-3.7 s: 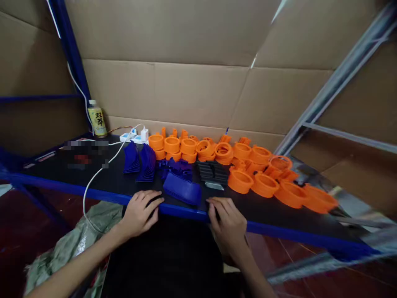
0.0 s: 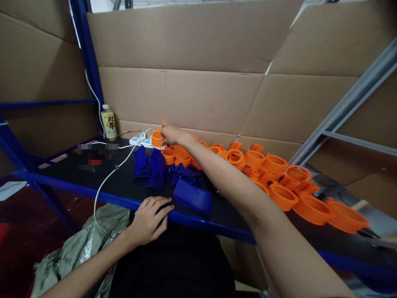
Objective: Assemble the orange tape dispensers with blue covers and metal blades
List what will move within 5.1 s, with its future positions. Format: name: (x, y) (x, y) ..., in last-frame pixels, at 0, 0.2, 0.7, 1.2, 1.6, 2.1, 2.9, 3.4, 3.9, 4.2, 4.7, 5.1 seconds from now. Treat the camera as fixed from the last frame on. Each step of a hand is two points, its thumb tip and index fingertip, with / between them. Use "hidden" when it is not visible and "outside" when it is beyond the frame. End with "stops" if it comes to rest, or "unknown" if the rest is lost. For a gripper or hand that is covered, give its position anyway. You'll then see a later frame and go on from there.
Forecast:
orange tape dispenser body: (158, 137) (160, 122) (157, 229) (170, 254) (170, 257) (175, 267) (167, 261) (167, 262) (168, 262) (167, 262) (169, 262) (180, 264)
serrated metal blade: hidden hidden hidden (220, 194) (221, 191) (187, 210) (184, 205) (184, 206) (187, 208) (186, 208) (185, 207) (180, 204)
left hand: (165, 215)/(174, 207) (160, 213)/(169, 203) (150, 191)/(168, 187) (181, 208)/(186, 208) (181, 209)/(185, 208) (187, 220)/(188, 215) (181, 212)/(185, 215) (180, 213)/(185, 214) (181, 214)/(186, 214) (182, 215)/(186, 215) (181, 213)/(186, 213) (184, 215)/(184, 210)
right hand: (163, 143)/(163, 138) (164, 132)/(167, 129) (180, 253)/(171, 235) (226, 195)/(220, 192) (224, 191)/(220, 192) (192, 210)/(185, 208) (219, 184)/(214, 179) (223, 178)/(218, 174) (233, 175)/(228, 174) (219, 184)/(214, 179) (215, 182)/(213, 179) (195, 214)/(194, 213)

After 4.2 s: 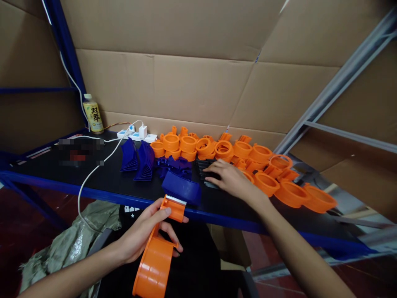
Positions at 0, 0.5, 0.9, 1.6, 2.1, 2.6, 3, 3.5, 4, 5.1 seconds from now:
orange tape dispenser body: (156, 252) (158, 252) (168, 254) (155, 248) (147, 249) (157, 217) (171, 188) (174, 194) (173, 192) (174, 203)
serrated metal blade: (176, 199) (175, 198) (169, 196) (159, 191) (158, 190) (159, 166) (177, 150) (184, 155) (180, 154) (186, 160)
black roller: hidden hidden (175, 201) (158, 197) (159, 196) (162, 172) (180, 155) (187, 160) (183, 159) (186, 165)
small blue side cap: hidden hidden hidden hidden hidden (176, 163) (189, 157) (196, 165) (190, 165) (197, 170)
left hand: (171, 206)/(176, 206) (170, 205)/(175, 205) (173, 206)/(174, 201) (160, 197)/(165, 199) (158, 192)/(165, 202) (161, 169)/(168, 173) (178, 152)/(181, 153) (184, 158)/(187, 159) (182, 157)/(183, 156) (192, 170)/(190, 163)
right hand: (208, 174)/(204, 170) (204, 173)/(203, 170) (183, 205)/(183, 204) (179, 210)/(164, 204) (178, 170)/(171, 162) (182, 169)/(172, 154) (188, 165)/(189, 149) (197, 163)/(193, 156) (190, 174)/(189, 155) (193, 177)/(196, 160)

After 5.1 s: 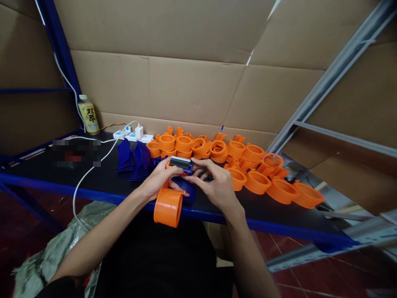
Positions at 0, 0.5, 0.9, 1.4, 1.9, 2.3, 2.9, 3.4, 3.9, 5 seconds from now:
orange tape dispenser body: (169, 201) (174, 203) (175, 204) (174, 205) (175, 196) (174, 183) (157, 168) (157, 169) (178, 181) (175, 179)
serrated metal blade: (181, 159) (181, 160) (183, 161) (183, 162) (178, 150) hidden hidden hidden hidden hidden
black roller: (180, 164) (181, 165) (182, 166) (183, 168) (178, 155) hidden hidden hidden hidden hidden
small blue side cap: (190, 169) (192, 169) (193, 170) (194, 172) (187, 162) (167, 152) (140, 138) (144, 139) (162, 149) (159, 150)
blue cover plate: (189, 193) (189, 193) (189, 193) (189, 193) (189, 193) (189, 193) (189, 193) (183, 185) (201, 162) (184, 167)
left hand: (186, 169)/(184, 162) (188, 170)/(187, 164) (191, 171)/(189, 166) (191, 173)/(188, 166) (172, 154)/(180, 156) (168, 146)/(170, 150) (143, 129)/(166, 133) (145, 129)/(162, 135) (170, 148)/(173, 146) (172, 155)/(170, 147)
right hand: (187, 176)/(190, 159) (189, 176)/(190, 160) (190, 177)/(191, 162) (192, 179)/(192, 165) (197, 170)/(194, 155) (185, 182)/(179, 170) (184, 172)/(182, 171) (185, 170)/(184, 171) (208, 162)/(208, 160) (194, 184)/(190, 166)

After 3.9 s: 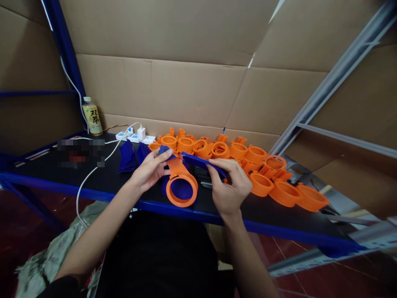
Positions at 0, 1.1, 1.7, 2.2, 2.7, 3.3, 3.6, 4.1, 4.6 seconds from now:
orange tape dispenser body: (180, 182) (177, 180) (184, 178) (182, 180) (180, 181) (174, 164) (168, 153) (84, 130) (114, 142)
small blue side cap: (164, 151) (161, 152) (174, 182) (171, 189) (170, 191) (145, 143) (142, 126) hidden hidden
blue cover plate: (203, 163) (187, 168) (198, 190) (194, 195) (192, 195) (170, 145) (165, 132) (98, 127) hidden
left hand: (172, 150)/(175, 147) (174, 156)/(172, 149) (187, 193)/(187, 158) (183, 204)/(188, 166) (181, 203)/(188, 163) (156, 139)/(159, 139) (170, 150)/(173, 148) (93, 134)/(79, 125) (116, 145)/(110, 141)
right hand: (209, 164)/(210, 161) (196, 185)/(192, 167) (198, 173)/(199, 169) (196, 176)/(201, 174) (194, 176)/(199, 177) (174, 177)/(189, 146) (167, 171)/(184, 139) (205, 165)/(211, 145) (206, 165)/(210, 147)

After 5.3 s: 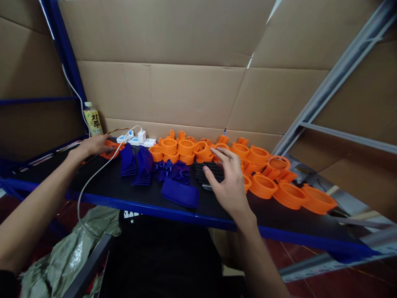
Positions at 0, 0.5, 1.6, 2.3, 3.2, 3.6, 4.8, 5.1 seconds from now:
orange tape dispenser body: (156, 152) (156, 152) (156, 152) (153, 150) (151, 141) (153, 139) (138, 166) (145, 176)
left hand: (118, 147)/(113, 139) (124, 140)/(124, 135) (154, 163)/(154, 165) (145, 154)/(146, 157) (141, 148)/(143, 155) (141, 147)/(143, 155) (146, 137)/(151, 139) (155, 141)/(161, 143)
right hand: (207, 167)/(211, 148) (202, 167)/(201, 156) (169, 147)/(167, 142) (157, 147)/(156, 148) (157, 137)/(154, 140) (158, 134)/(155, 135) (193, 172)/(186, 172) (215, 185)/(210, 187)

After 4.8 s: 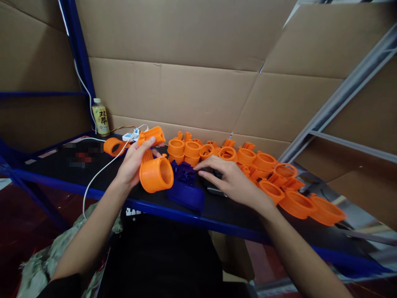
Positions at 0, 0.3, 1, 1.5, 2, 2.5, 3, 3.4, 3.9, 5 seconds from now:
orange tape dispenser body: (154, 166) (161, 177) (175, 182) (179, 194) (182, 202) (176, 192) (177, 193) (179, 194) (188, 195) (160, 179)
serrated metal blade: hidden (212, 190) (211, 181) (188, 160) (188, 163) (182, 156) (183, 157) (183, 158) (184, 156) (161, 141)
black roller: hidden hidden hidden hidden hidden hidden (221, 180) (224, 172) (194, 161) (163, 145)
left hand: (156, 137)/(160, 139) (165, 142)/(169, 144) (179, 154)/(178, 153) (192, 171)/(191, 162) (193, 172)/(191, 166) (184, 159)/(185, 159) (184, 160)/(185, 160) (186, 162)/(187, 160) (189, 164)/(188, 160) (160, 142)/(162, 149)
right hand: (201, 175)/(193, 174) (220, 189)/(215, 190) (214, 181)/(213, 182) (194, 161)/(192, 161) (190, 161)/(187, 162) (221, 172)/(218, 171) (223, 182)/(220, 179) (222, 174)/(219, 170) (195, 164)/(192, 161) (191, 163)/(184, 158)

